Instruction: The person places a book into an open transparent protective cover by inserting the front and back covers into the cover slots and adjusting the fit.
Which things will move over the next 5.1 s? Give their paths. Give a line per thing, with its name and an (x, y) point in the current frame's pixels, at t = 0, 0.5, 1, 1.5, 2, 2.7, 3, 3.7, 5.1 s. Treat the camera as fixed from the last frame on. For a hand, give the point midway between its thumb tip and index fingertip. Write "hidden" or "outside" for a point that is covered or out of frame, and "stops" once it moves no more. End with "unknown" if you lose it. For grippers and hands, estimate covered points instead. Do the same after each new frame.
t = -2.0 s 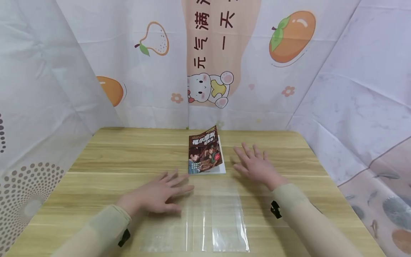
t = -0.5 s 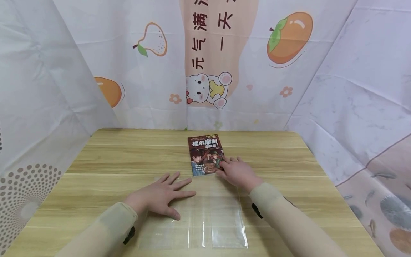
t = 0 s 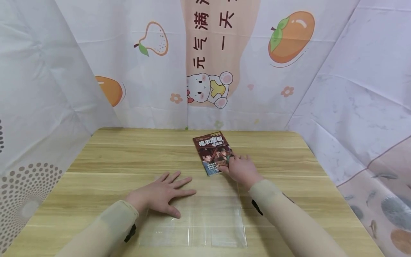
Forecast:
right hand: (230, 167) (230, 164) (233, 163) (236, 162) (240, 160) (241, 161) (241, 159) (242, 157) (239, 162)

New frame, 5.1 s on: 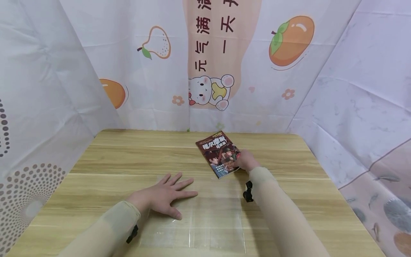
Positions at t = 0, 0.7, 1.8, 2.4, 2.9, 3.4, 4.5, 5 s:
paperback book with red-brown illustrated cover: (220, 154) (220, 151) (222, 139) (221, 145) (222, 156) (218, 165) (219, 180) (222, 181)
transparent plastic book cover: (196, 213) hidden (200, 204) (200, 197) (200, 191) (200, 191) (199, 190) (199, 188)
right hand: (240, 164) (241, 152) (244, 144) (243, 151) (243, 162) (241, 171) (240, 192) (242, 197)

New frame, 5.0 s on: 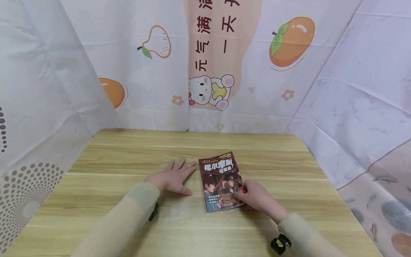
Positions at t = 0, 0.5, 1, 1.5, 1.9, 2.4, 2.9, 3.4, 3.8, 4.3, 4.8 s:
left hand: (198, 180) (205, 179) (207, 179) (201, 180) (189, 184) stops
right hand: (242, 197) (248, 200) (250, 202) (253, 204) (253, 204) (253, 202) (252, 195) (247, 196) (238, 192) (223, 182) (215, 190)

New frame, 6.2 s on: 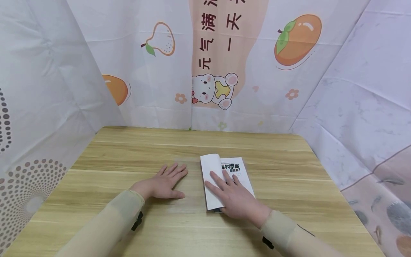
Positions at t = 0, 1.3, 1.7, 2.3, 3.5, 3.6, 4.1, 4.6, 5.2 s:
right hand: (217, 196) (214, 200) (214, 201) (208, 206) (205, 205) (206, 205) (204, 205) (203, 203) (202, 202)

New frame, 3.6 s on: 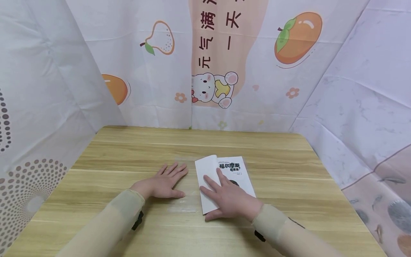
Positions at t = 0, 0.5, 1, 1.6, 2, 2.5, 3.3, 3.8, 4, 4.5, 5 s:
right hand: (206, 205) (205, 204) (203, 202) (202, 201) (201, 200) (201, 199) (204, 191) (205, 191) (204, 192) (201, 195) (200, 196)

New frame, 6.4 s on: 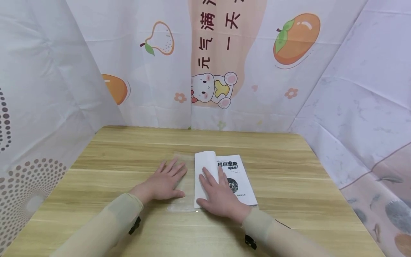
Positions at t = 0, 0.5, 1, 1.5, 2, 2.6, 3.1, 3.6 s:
left hand: (188, 182) (188, 186) (184, 191) (185, 191) (185, 192) (191, 190) stops

